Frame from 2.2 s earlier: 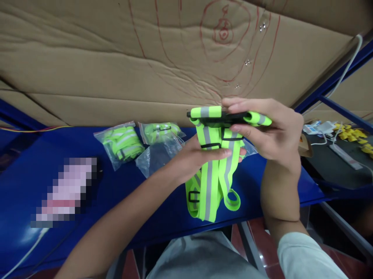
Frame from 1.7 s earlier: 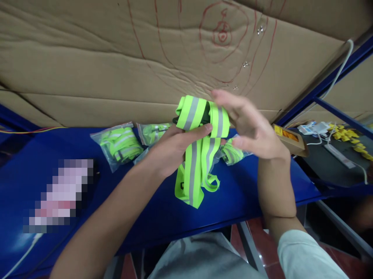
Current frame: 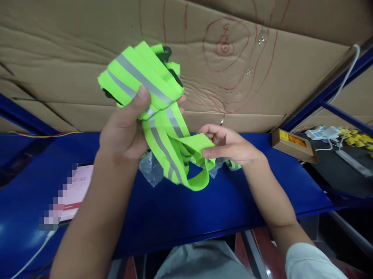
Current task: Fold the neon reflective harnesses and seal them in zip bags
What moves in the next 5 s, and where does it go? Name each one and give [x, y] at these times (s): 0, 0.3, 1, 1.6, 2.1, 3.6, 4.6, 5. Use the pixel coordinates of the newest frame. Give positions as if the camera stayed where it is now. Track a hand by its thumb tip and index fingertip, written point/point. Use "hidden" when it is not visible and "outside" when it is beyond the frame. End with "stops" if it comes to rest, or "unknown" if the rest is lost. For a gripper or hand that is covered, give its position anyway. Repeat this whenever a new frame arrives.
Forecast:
neon reflective harness: [154, 109] [136, 97] [106, 81] [136, 109] [184, 124] [210, 146] [210, 138] [207, 126]
left hand: [147, 80]/[170, 81] [126, 70]/[136, 49] [106, 73]/[80, 52] [108, 74]/[123, 70] [201, 133]/[205, 108] [219, 147]/[216, 139] [219, 162]/[213, 124] [212, 137]/[205, 125]
right hand: [200, 158]/[196, 143] [195, 153]/[211, 149] [193, 140]/[192, 141] [206, 142]/[198, 136] [215, 141]/[206, 102] [211, 138]/[209, 121] [210, 149]/[205, 121] [205, 133]/[206, 110]

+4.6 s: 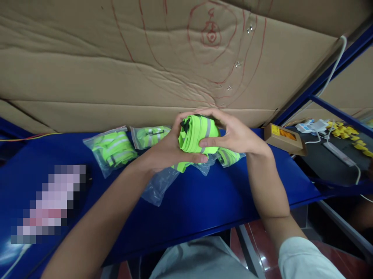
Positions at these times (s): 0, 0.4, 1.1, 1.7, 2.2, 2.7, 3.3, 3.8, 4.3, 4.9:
neon reflective harness: [197, 136] [194, 123] [179, 125] [201, 139] [206, 156] [202, 161] [199, 171] [201, 170] [197, 174] [194, 177]
clear zip bag: [160, 185] [160, 185] [160, 185] [160, 185] [170, 167] [170, 172] [171, 189] [170, 198] [166, 204] [174, 201]
left hand: [207, 161]/[201, 121] [200, 134]/[192, 122] [186, 127]/[170, 89] [188, 157]/[174, 118] [188, 173]/[188, 144] [196, 178]/[188, 152] [200, 191]/[195, 156] [199, 191]/[195, 156] [195, 191]/[193, 171] [199, 191]/[190, 178]
right hand: [197, 147]/[192, 117] [192, 130]/[191, 105] [191, 122]/[193, 91] [199, 148]/[201, 119] [201, 163]/[205, 144] [197, 172]/[200, 151] [195, 177]/[193, 162] [194, 179]/[194, 167] [193, 186]/[193, 168] [193, 183]/[189, 176]

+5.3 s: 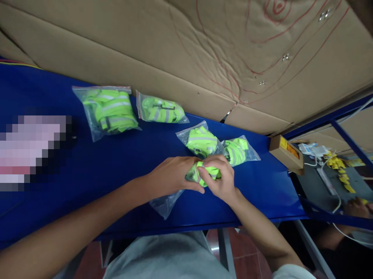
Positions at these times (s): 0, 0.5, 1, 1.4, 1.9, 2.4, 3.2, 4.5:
neon reflective harness: [204, 172] [197, 176] [206, 164] [214, 161] [202, 160] [201, 160] [194, 157] [177, 182]
clear zip bag: [173, 192] [170, 195] [171, 162] [183, 153] [172, 153] [173, 154] [177, 154] [177, 178]
left hand: [204, 191]/[196, 172] [204, 190]/[198, 177] [199, 167]/[209, 152] [205, 168]/[227, 139] [195, 171]/[204, 141] [192, 168]/[204, 139] [204, 165]/[227, 144] [190, 153]/[194, 153]
right hand: [201, 171]/[202, 167] [200, 178]/[195, 179] [225, 174]/[218, 146] [213, 159]/[215, 143] [205, 164]/[208, 150] [203, 166]/[215, 144] [219, 162]/[209, 156] [206, 168]/[211, 171]

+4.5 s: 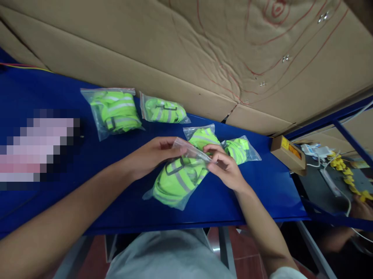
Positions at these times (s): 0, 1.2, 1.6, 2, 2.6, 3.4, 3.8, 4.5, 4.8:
neon reflective harness: [178, 180] [175, 179] [176, 181] [176, 188] [177, 193] [180, 198] [180, 200] stops
clear zip bag: [178, 176] [177, 174] [177, 177] [179, 182] [180, 188] [182, 194] [182, 197] [182, 198] [182, 200]
left hand: [190, 151]/[194, 152] [185, 141]/[189, 148] [186, 143]/[189, 149] [190, 149]/[192, 155] [198, 160]/[196, 161] [198, 164]/[199, 162] [196, 162]/[189, 168] [197, 162]/[197, 166] [199, 168]/[198, 169]
right hand: [206, 167]/[211, 170] [209, 161]/[211, 167] [206, 166]/[208, 168] [205, 167]/[207, 170] [202, 171]/[205, 172] [200, 169]/[204, 172] [199, 169]/[201, 171] [199, 171]/[201, 173] [198, 173]/[204, 176]

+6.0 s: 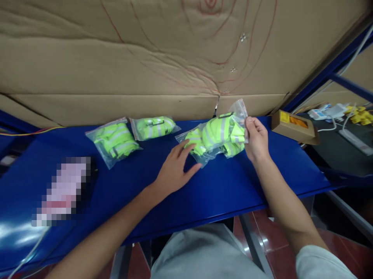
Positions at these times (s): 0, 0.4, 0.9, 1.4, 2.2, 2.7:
neon reflective harness: [221, 132] [222, 118] stops
clear zip bag: [223, 130] [223, 118] stops
zip bag with neon harness inside: [196, 144] [196, 151] [196, 154] [192, 156] [177, 161] [179, 159]
left hand: [199, 165]/[196, 148] [196, 162]/[187, 154] [187, 162]/[197, 155] [174, 162]/[184, 165] [193, 169]/[188, 175] [197, 172]/[193, 178]
right hand: [247, 119]/[244, 125] [242, 129]/[243, 122] [210, 145]/[210, 135] [205, 147]/[207, 141] [197, 162]/[202, 162] [198, 166]/[202, 165]

